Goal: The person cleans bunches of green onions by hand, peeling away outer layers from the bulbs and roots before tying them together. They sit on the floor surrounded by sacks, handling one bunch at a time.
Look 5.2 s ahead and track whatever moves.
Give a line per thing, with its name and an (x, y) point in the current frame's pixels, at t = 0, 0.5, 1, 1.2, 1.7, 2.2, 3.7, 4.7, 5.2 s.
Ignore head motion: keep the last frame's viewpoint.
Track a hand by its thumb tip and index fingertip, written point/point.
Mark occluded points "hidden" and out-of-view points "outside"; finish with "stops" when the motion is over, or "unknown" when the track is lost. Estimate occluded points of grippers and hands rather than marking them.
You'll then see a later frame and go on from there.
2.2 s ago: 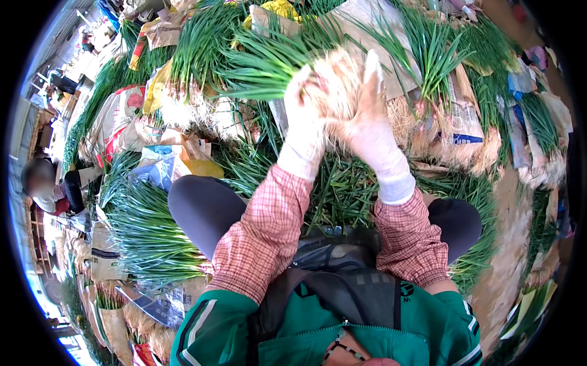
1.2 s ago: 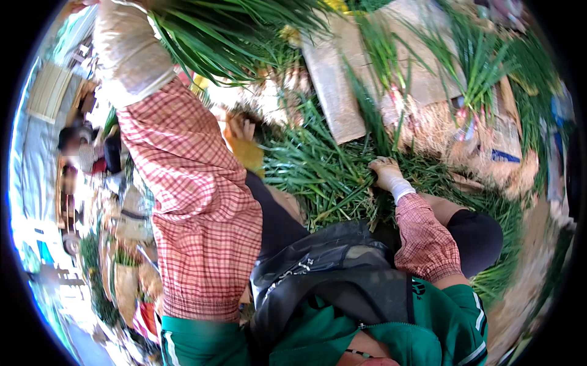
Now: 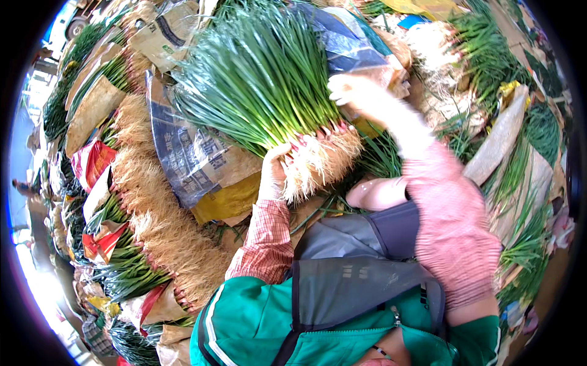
large bunch of cleaned green onions: (268, 105) (264, 107) (266, 105) (259, 103) (300, 94) stops
handful of green onions: hidden hidden hidden hidden hidden hidden (499, 195) (473, 180) (473, 182)
left hand: (289, 146)/(299, 136) (300, 137)/(291, 139) (288, 143)/(267, 146) (267, 149)/(255, 154) (295, 102)/(299, 84) (297, 98)/(300, 81) (483, 208)/(484, 210) (465, 198)/(465, 201) (461, 195)/(459, 199)
right hand: (331, 92)/(324, 85) (308, 134)/(317, 110) (304, 136)/(305, 113) (302, 126)/(311, 113) (516, 159)/(517, 144) (400, 187)/(407, 176) (492, 219)/(490, 216) (457, 210)/(455, 211) (470, 194)/(463, 188)

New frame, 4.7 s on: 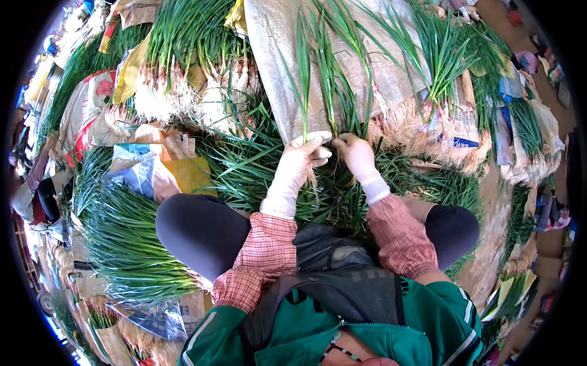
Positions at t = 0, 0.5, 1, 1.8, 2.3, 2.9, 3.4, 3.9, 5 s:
handful of green onions: (305, 114) (311, 111) (301, 110) (281, 102) (305, 100) (251, 86) outside hidden hidden
beige woven sack: (321, 59) (321, 59) (321, 59) (321, 59) (321, 59) (321, 59) (328, 12) outside (207, 21)
small loose bunch of green onions: (442, 73) (442, 73) (442, 73) (442, 73) (442, 73) (440, 58) (433, 65) (433, 65) (439, 62)
left hand: (317, 138)/(325, 135) (315, 137)/(320, 139) (304, 135)/(311, 138) (301, 135)/(300, 115) (314, 131)/(322, 123) (280, 130)/(269, 127) outside unknown
right hand: (337, 141)/(340, 141) (321, 124)/(311, 127) (325, 119)/(311, 125) (381, 88)/(381, 86) (357, 139)/(351, 135) (449, 97)/(453, 91) (397, 83)/(415, 61) (338, 29)/(349, 16) (459, 100)/(469, 92)

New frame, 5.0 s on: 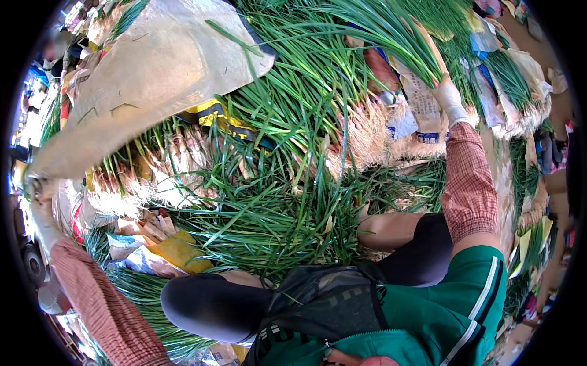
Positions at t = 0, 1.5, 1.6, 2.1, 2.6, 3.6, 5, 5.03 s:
handful of green onions: hidden (253, 154) (272, 155) (288, 153) (289, 153) (245, 153) (294, 157) (293, 156)
beige woven sack: (156, 78) (144, 118) stops
small loose bunch of green onions: (408, 48) (416, 65) stops
left hand: (50, 178)/(50, 170) (282, 176)/(289, 164) (307, 180)/(311, 168) (309, 178)/(311, 178) (310, 182)/(311, 181) (271, 175)/(276, 167) (323, 197)/(318, 189) (321, 197)/(316, 189)
right hand: (441, 88)/(450, 76) (376, 112)/(375, 112) (361, 136)/(359, 137) (336, 139)/(325, 137) (321, 154)/(313, 155) (361, 123)/(359, 122) (320, 181)/(319, 185) (318, 189)/(317, 193)

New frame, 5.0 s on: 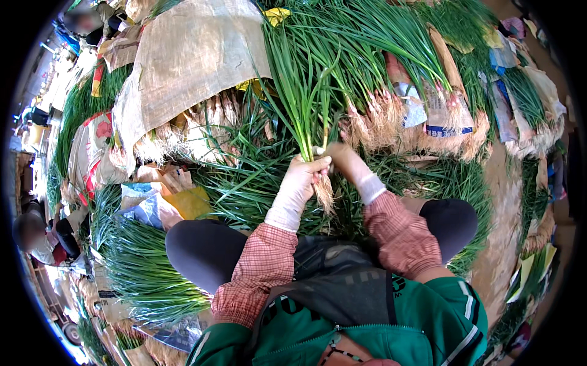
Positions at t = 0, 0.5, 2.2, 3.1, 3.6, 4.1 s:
handful of green onions: (306, 124) (301, 118) (291, 124) (289, 119) (281, 124) (292, 121)
left hand: (328, 159)/(324, 152) (322, 152)/(316, 148) (314, 157)/(310, 162) (315, 148)/(314, 147) (302, 152)/(304, 142) (320, 145)/(317, 145)
right hand: (325, 160)/(324, 163) (319, 138)/(318, 142) (355, 120)/(347, 124) (322, 145)/(323, 149) (355, 117)/(357, 117) (324, 153)/(324, 156)

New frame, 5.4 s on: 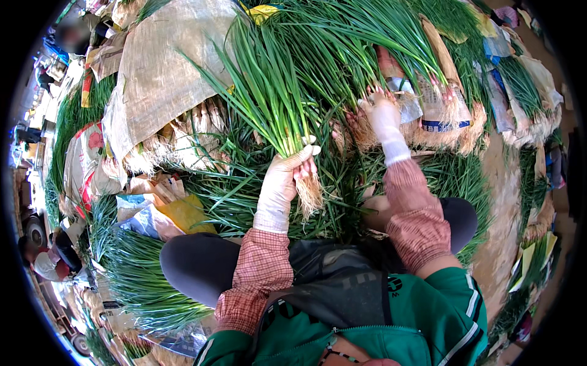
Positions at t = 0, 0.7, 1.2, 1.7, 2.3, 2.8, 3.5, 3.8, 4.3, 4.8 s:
handful of green onions: (283, 124) (290, 127) (295, 126) (299, 112) (291, 132) (281, 131) (255, 122) (290, 124) (290, 129) (297, 131)
left hand: (308, 147)/(314, 144) (319, 156)/(315, 154) (323, 160)/(323, 157) (328, 147)/(327, 142) (319, 161)/(317, 162) (303, 165)/(303, 155) (287, 151)/(288, 127) (329, 151)/(329, 144) (324, 159)/(322, 165) (327, 160)/(324, 161)
right hand: (363, 102)/(372, 102) (321, 133)/(312, 132) (321, 126)/(321, 129) (488, 224)/(490, 227) (322, 144)/(318, 139) (321, 127)/(311, 122) (379, 88)/(383, 83) (348, 136)/(344, 137) (321, 137)/(328, 134) (333, 140)/(329, 144)

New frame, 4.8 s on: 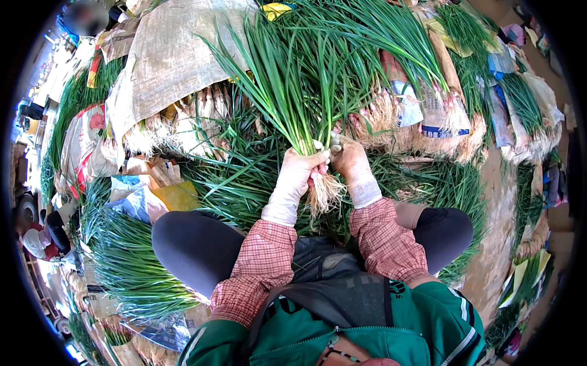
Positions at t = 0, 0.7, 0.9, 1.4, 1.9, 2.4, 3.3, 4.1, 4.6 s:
handful of green onions: (298, 124) (289, 121) (285, 121) (278, 122) (300, 125) (237, 117) (265, 124) stops
left hand: (326, 153)/(323, 155) (308, 143)/(311, 137) (305, 145)/(307, 139) (309, 143)/(306, 136) (321, 155)/(328, 151) (267, 135)/(263, 104) (312, 142)/(312, 141) (305, 153)/(300, 150) (306, 155)/(299, 151)
right hand: (333, 136)/(328, 140) (315, 125)/(315, 115) (308, 127)/(308, 123) (321, 157)/(325, 155) (340, 113)/(337, 115) (375, 87)/(383, 88) (368, 115)/(362, 116) (318, 125)/(316, 117) (311, 139)/(311, 130)

